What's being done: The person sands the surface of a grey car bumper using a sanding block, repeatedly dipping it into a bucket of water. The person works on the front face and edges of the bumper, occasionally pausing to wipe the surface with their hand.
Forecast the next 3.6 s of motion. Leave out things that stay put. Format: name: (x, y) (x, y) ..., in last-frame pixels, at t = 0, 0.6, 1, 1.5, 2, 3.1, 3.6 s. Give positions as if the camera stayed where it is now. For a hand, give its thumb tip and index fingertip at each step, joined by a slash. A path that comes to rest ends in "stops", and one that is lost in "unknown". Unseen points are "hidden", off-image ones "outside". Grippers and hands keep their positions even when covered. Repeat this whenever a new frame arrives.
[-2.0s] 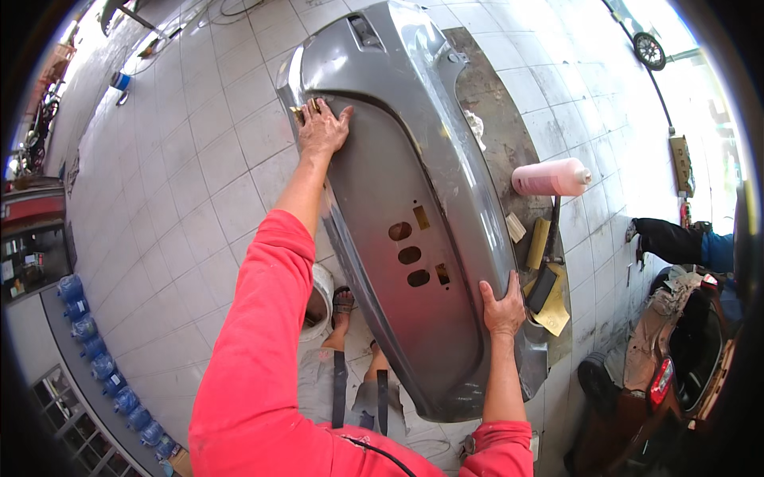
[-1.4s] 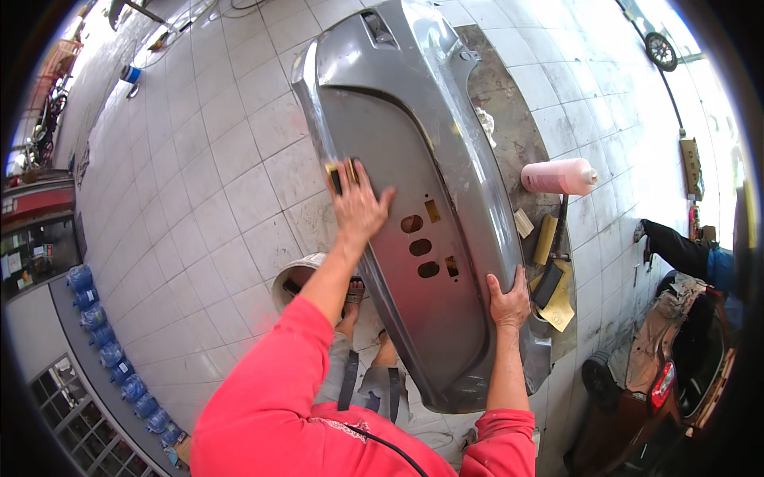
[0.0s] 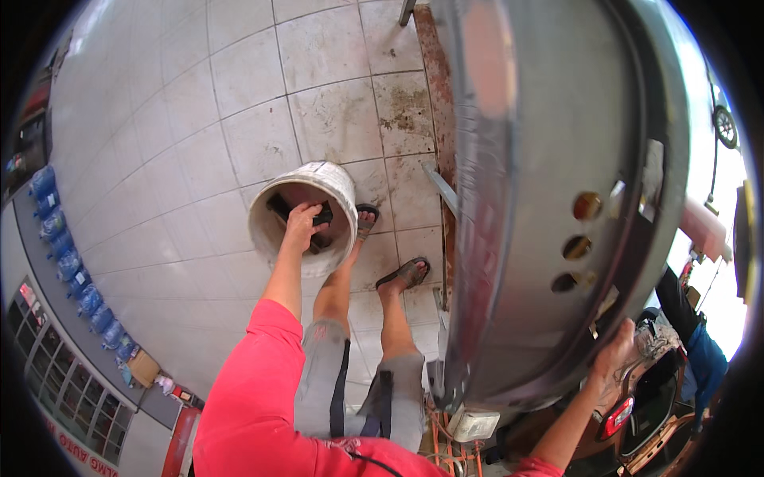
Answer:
black sanding block with yellow sandpaper: (320, 215) (299, 222) (531, 65) (232, 259) (546, 2) outside outside
left hand: (318, 204)/(320, 201) (281, 208)/(294, 210) (586, 137)/(592, 100) (231, 250)/(228, 230) (581, 41)/(575, 14) (531, 5)/outside (578, 35)/(571, 5)
right hand: (624, 323)/(613, 315) (606, 326)/(645, 304) (512, 91)/(565, 61) (574, 42)/outside (607, 219)/(658, 187) (598, 217)/(649, 187) (605, 212)/(651, 184)

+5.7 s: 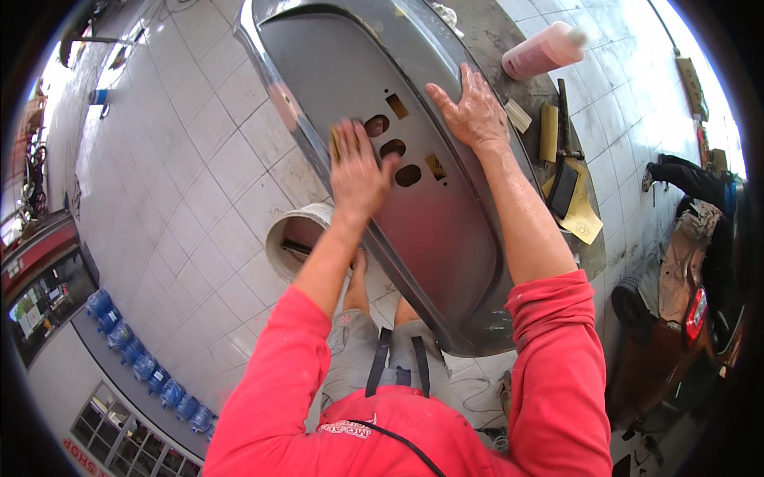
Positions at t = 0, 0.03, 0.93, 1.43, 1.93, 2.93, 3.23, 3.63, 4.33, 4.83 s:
black sanding block with yellow sandpaper: (346, 143) (358, 160) (398, 147) (359, 117) (408, 148) (385, 107) (440, 216) (424, 204) (377, 98) (428, 169)
left hand: (379, 147)/(340, 120) (397, 173)/(361, 141) (425, 189)/(417, 141) (377, 128)/(389, 101) (408, 165)/(432, 141) (397, 131)/(415, 104) (434, 243)/(457, 226) (447, 241)/(446, 196) (394, 112)/(409, 85) (435, 195)/(454, 173)

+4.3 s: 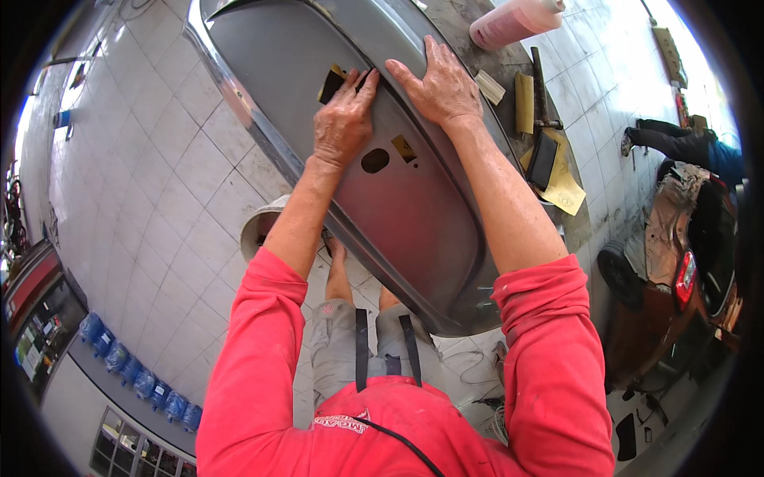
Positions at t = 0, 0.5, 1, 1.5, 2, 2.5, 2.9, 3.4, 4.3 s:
black sanding block with yellow sandpaper: (341, 86) (400, 157) (427, 222) (395, 194) (317, 171) (280, 120) (289, 127) (281, 52) (313, 222)
left hand: (361, 99)/(375, 70) (410, 183)/(429, 159) (427, 235)/(450, 217) (431, 220)/(418, 178) (369, 185)/(344, 146) (329, 111)/(283, 96) (340, 133)/(301, 105) (325, 60)/(304, 34) (304, 214)/(301, 209)
right hand: (388, 65)/(433, 36) (390, 64)/(433, 36) (394, 63)/(439, 36) (391, 54)/(433, 32) (398, 60)/(440, 31) (394, 63)/(438, 36) (403, 68)/(446, 43) (409, 71)/(449, 45) (549, 45)/(540, 52)

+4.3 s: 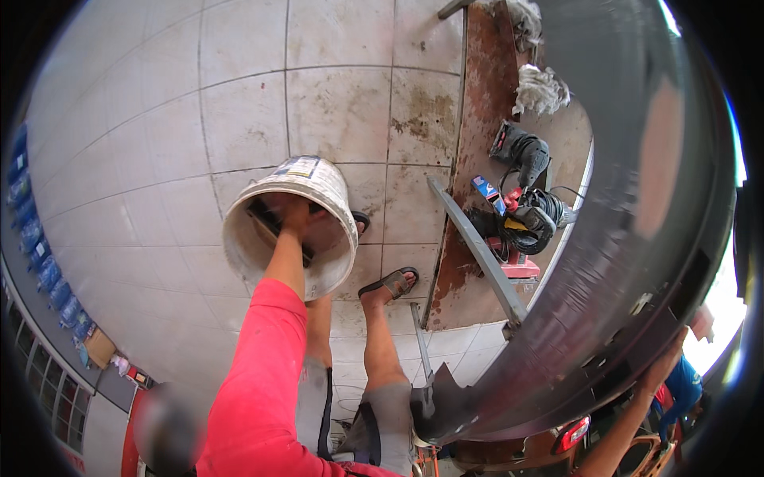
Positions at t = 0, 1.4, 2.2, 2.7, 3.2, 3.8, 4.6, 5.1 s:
black sanding block with yellow sandpaper: (313, 210) (207, 290) outside hidden hidden (656, 118) (679, 226) (679, 104)
left hand: (310, 194)/(307, 182) (197, 282)/(201, 258) (653, 64)/outside unknown

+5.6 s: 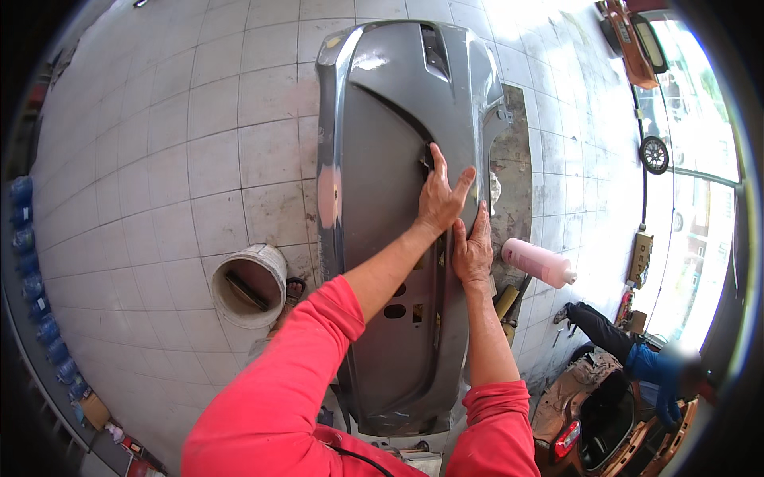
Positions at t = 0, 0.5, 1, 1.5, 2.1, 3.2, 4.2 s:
black sanding block with yellow sandpaper: (429, 159) (428, 150) (245, 268) (237, 268) (229, 268) (422, 318) (425, 302)
left hand: (471, 160)/(426, 134) (471, 180)/(436, 147) (243, 266)/(244, 245) (265, 275)/(264, 273) (220, 263)/(225, 254) (460, 347)/(438, 301) (467, 323)/(435, 277)

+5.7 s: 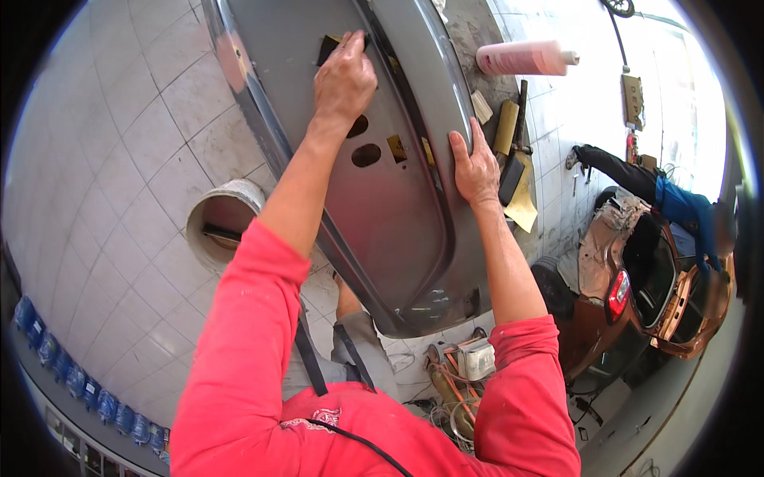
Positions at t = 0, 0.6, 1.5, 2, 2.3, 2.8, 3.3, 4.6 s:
black sanding block with yellow sandpaper: (338, 50) (422, 261) (429, 278) (439, 219) (441, 255) (407, 306) (438, 257) (411, 287)
left hand: (369, 73)/(371, 49) (439, 280)/(435, 256) (467, 295)/(441, 250) (484, 244)/(446, 193) (483, 268)/(451, 220) (440, 323)/(425, 286) (471, 278)/(445, 233) (440, 310)/(430, 273)
right hand: (453, 135)/(476, 121) (459, 116)/(479, 99) (472, 213)/(493, 189) stops

